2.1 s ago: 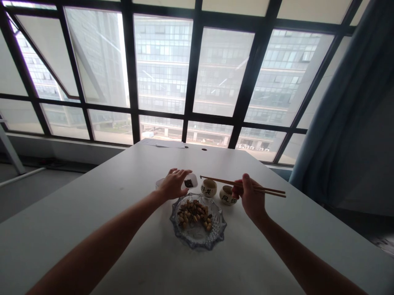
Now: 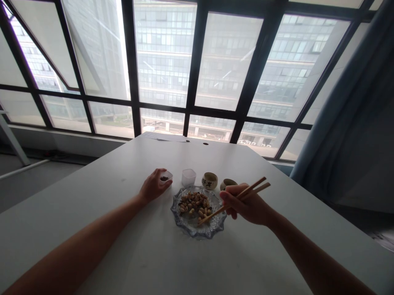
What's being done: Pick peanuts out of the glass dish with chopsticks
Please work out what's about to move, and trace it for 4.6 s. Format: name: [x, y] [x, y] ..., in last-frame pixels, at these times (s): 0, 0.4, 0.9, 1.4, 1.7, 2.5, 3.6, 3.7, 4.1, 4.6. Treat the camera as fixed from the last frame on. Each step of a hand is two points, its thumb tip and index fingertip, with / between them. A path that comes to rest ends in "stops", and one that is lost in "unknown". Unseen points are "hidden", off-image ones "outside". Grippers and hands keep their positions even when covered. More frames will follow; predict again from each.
wooden chopsticks: [235, 202] [234, 195] [233, 197] [246, 207] [246, 216] [248, 236] [257, 204] [258, 203] [291, 193] [289, 193]
ceramic cup with black characters: [228, 184] [228, 184] [228, 184] [228, 184] [228, 184] [228, 184] [228, 184] [228, 184] [233, 188] [237, 190]
left hand: [170, 180]/[167, 172] [170, 181]/[167, 172] [170, 181]/[168, 172] [170, 181]/[168, 172] [170, 181]/[167, 172] [170, 182]/[167, 171] [212, 189]/[210, 171] [215, 191]/[213, 173] [231, 196]/[229, 180] [235, 202]/[233, 183]
right hand: [220, 195]/[225, 211] [221, 189]/[227, 202] [217, 193]/[226, 206] [249, 193]/[245, 204] [247, 199]/[242, 212] [250, 228]/[236, 233] [266, 194]/[252, 203] [269, 191]/[255, 201] [301, 179]/[284, 189] [293, 180]/[279, 190]

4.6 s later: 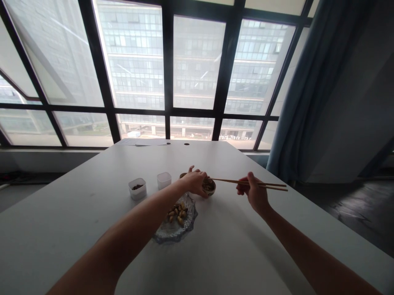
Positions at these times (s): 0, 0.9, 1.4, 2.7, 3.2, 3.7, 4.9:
wooden chopsticks: [249, 183] [203, 197] [198, 198] [197, 204] [206, 184] [209, 182] [183, 176]
ceramic cup with black characters: [208, 187] [198, 186] stops
left hand: [208, 199]/[208, 180] [142, 176]/[140, 172] [136, 181]/[135, 176] [144, 189]/[139, 179] [144, 189]/[140, 179] [144, 189]/[140, 179] [146, 193]/[142, 175]
right hand: [249, 171]/[242, 181] [191, 188]/[195, 203] [184, 196]/[192, 207] [180, 204]/[190, 215] [202, 170]/[204, 182] [207, 170]/[208, 180] [180, 165]/[180, 176]

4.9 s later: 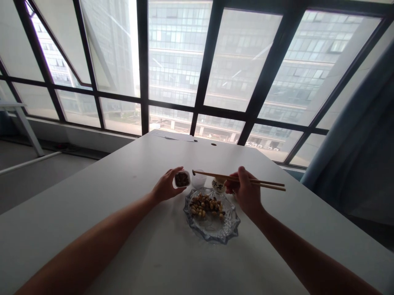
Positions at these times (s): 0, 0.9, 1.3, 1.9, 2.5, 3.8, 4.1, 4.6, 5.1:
wooden chopsticks: [239, 179] [251, 198] [255, 202] [260, 193] [260, 188] [264, 183] [266, 183] [222, 173] [253, 199]
left hand: [184, 187]/[184, 168] [182, 184]/[179, 170] [182, 184]/[178, 171] [182, 184]/[179, 172] [182, 184]/[179, 172] [181, 182]/[174, 168] [179, 186]/[178, 166] [183, 188]/[181, 171] [184, 190]/[182, 173]
right hand: [240, 167]/[231, 179] [240, 187]/[239, 199] [241, 195]/[243, 209] [249, 184]/[247, 195] [257, 175]/[252, 186] [263, 171]/[261, 180] [263, 170]/[262, 181] [217, 163]/[214, 174] [239, 189]/[246, 204]

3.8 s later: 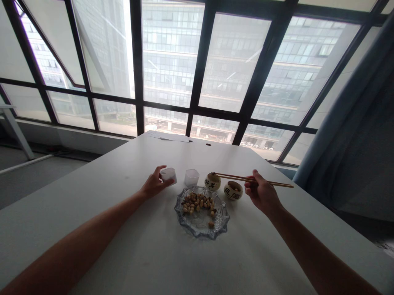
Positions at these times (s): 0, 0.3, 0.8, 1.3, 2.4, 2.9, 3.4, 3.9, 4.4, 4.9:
wooden chopsticks: [252, 179] [254, 180] [211, 170] [239, 194] [236, 193] [233, 194] [239, 181] [239, 180] [242, 179] [242, 178]
small translucent plastic cup: [168, 175] [172, 176] [174, 179] stops
left hand: [173, 181]/[167, 168] [172, 185]/[170, 166] [175, 187]/[173, 171] stops
right hand: [252, 168]/[250, 177] [251, 167]/[250, 177] [205, 161]/[204, 172] [226, 185]/[233, 200] [223, 188]/[226, 201] [219, 189]/[223, 201] [239, 165]/[238, 178] [239, 165]/[238, 178] [246, 165]/[241, 178] [240, 164]/[240, 176]

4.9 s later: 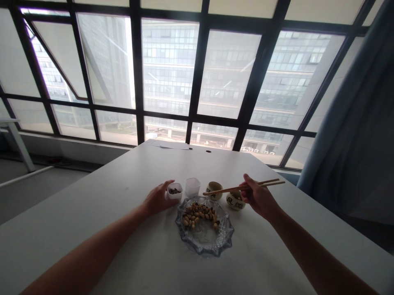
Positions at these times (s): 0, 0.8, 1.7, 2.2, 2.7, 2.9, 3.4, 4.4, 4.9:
wooden chopsticks: [244, 188] [267, 180] [266, 183] [244, 199] [245, 203] [246, 205] [249, 196] [260, 189] [242, 222]
left hand: [176, 201]/[174, 182] [217, 200]/[214, 182] [218, 202]/[217, 186] [208, 187]/[205, 180] [173, 186]/[172, 184] [175, 189]/[173, 185] [176, 192]/[173, 184] [178, 197]/[174, 183] [178, 196]/[174, 184]
right hand: [241, 173]/[241, 186] [268, 166]/[267, 178] [264, 170]/[257, 183] [230, 192]/[235, 206] [229, 198]/[236, 211] [230, 200]/[238, 213] [237, 187]/[240, 202] [250, 178]/[248, 190] [228, 223]/[232, 227]

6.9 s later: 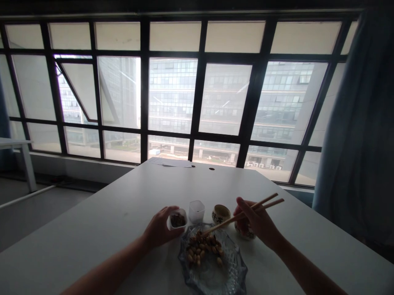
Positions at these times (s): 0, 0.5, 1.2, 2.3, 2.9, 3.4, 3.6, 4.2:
wooden chopsticks: [241, 216] [247, 221] [249, 235] [251, 233] [249, 233] [247, 237] [247, 233] [245, 234]
right hand: [237, 199]/[236, 216] [238, 208]/[241, 224] [232, 228]/[245, 242] [231, 231]/[242, 244] [231, 232]/[241, 245] [229, 234]/[241, 247] stops

